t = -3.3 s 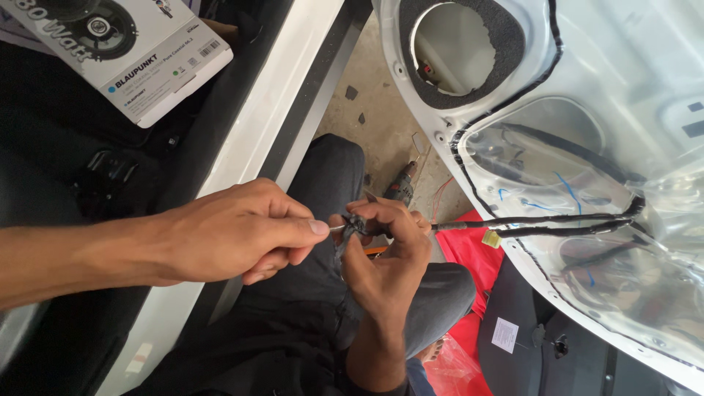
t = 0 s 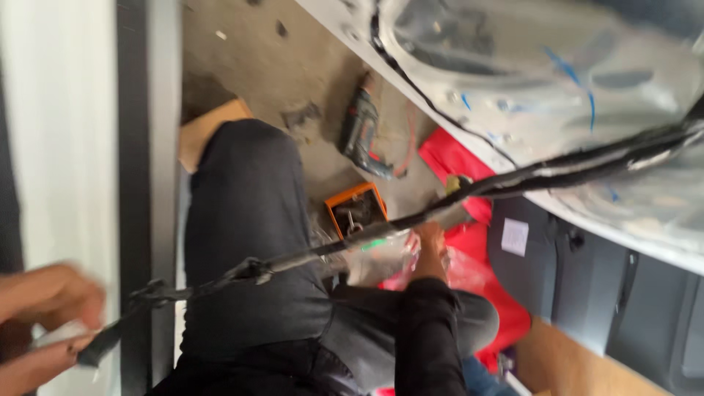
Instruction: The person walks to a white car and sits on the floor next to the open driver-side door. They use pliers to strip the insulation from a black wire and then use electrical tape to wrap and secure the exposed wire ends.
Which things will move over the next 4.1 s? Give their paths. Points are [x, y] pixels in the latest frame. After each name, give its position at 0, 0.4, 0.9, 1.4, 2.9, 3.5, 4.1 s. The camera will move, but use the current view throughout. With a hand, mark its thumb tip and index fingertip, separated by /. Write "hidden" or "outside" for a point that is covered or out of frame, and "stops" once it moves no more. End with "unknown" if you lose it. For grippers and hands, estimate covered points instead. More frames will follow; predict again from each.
black taped wire: hidden [315, 260] outside [257, 362] [283, 343] hidden hidden
red-handled pliers: hidden [453, 214] [257, 263] [232, 281] [260, 265] [144, 331] [131, 296]
right hand: [397, 187]/[402, 190] [430, 242]/[436, 229] [161, 304]/[190, 256] [123, 357]/[157, 270] [150, 339]/[178, 276] [112, 378]/[102, 343] [108, 334]/[108, 322]

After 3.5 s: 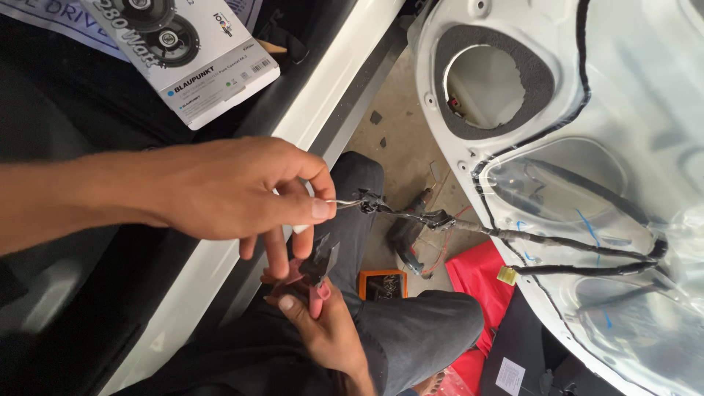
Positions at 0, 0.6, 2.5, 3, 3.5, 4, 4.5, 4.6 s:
black taped wire: [473, 228] [493, 230] [391, 232] [424, 252] [459, 274] [494, 296] [474, 265] [476, 262]
red-handled pliers: [311, 275] [315, 250] [360, 174] [358, 192] [355, 216] [351, 248] [339, 240] [340, 242]
left hand: [330, 216]/[318, 226] [333, 206]/[314, 227] [320, 231]/[273, 189] unknown
right hand: [284, 296]/[281, 273] [292, 268]/[296, 260] [326, 184]/[324, 156] unknown

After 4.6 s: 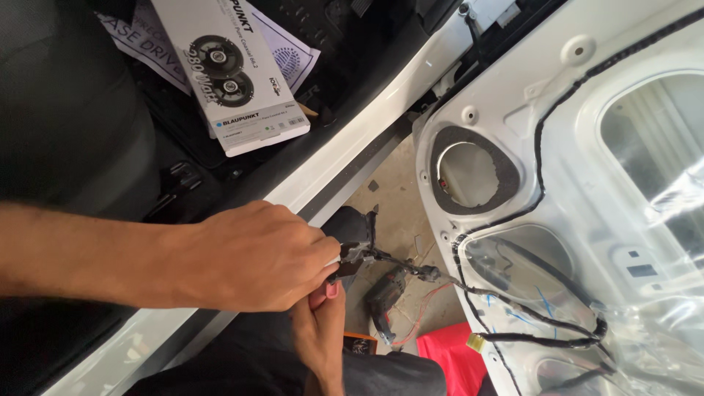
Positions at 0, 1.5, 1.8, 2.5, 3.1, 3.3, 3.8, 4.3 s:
black taped wire: [460, 285] hidden hidden [407, 254] [460, 283] [458, 290] [452, 294] [450, 294]
red-handled pliers: [339, 273] hidden hidden hidden [317, 270] [325, 270] [331, 264] [330, 260]
left hand: [325, 278]/[296, 266] [329, 207]/[343, 206] [327, 209]/[333, 207] [322, 224]/[332, 221] [330, 243]/[331, 238] [327, 246]/[328, 241] [325, 256]/[325, 246] [324, 261]/[320, 248]

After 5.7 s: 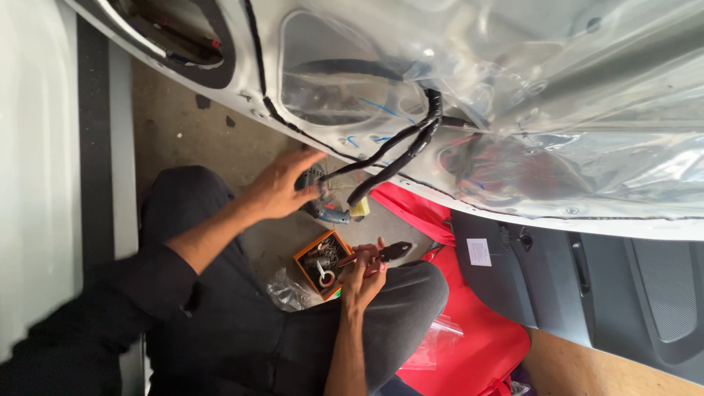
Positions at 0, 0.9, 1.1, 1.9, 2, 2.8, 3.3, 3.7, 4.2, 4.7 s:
black taped wire: [357, 166] [272, 171] [244, 179] [136, 232] [140, 223] [177, 244] [175, 260] [185, 284] [186, 245] [28, 327]
red-handled pliers: [377, 256] [321, 280] [329, 279] [339, 315] [333, 297] [337, 302] [334, 307] [327, 317] [326, 295] [278, 295]
left hand: [326, 193]/[322, 151] [278, 269]/[271, 263] [254, 274]/[247, 263] [240, 367]/[241, 338] [233, 361]/[233, 340] [224, 361]/[229, 292] [209, 360]/[218, 277] [176, 284]/[210, 310] [211, 339]/[221, 304] [204, 339]/[213, 306]
right hand: [365, 251]/[364, 248] [282, 320]/[299, 267] [281, 299]/[304, 262] [267, 320]/[296, 289] [264, 310]/[285, 283] [267, 314]/[303, 279] [270, 313]/[305, 283] [266, 313]/[301, 287] [284, 295]/[299, 269] [247, 307]/[248, 287]

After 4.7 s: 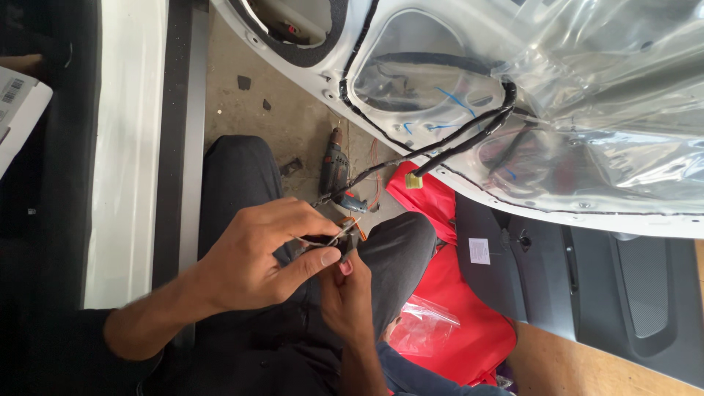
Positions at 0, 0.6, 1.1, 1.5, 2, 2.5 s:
left hand: [334, 257]/[337, 234] [328, 264]/[325, 251] [330, 275]/[321, 254] [327, 257]/[309, 254] [335, 256]/[319, 252] [338, 258]/[317, 249]
right hand: [318, 259]/[320, 243] [327, 257]/[326, 232] [327, 260]/[324, 247] [335, 255]/[336, 236] stops

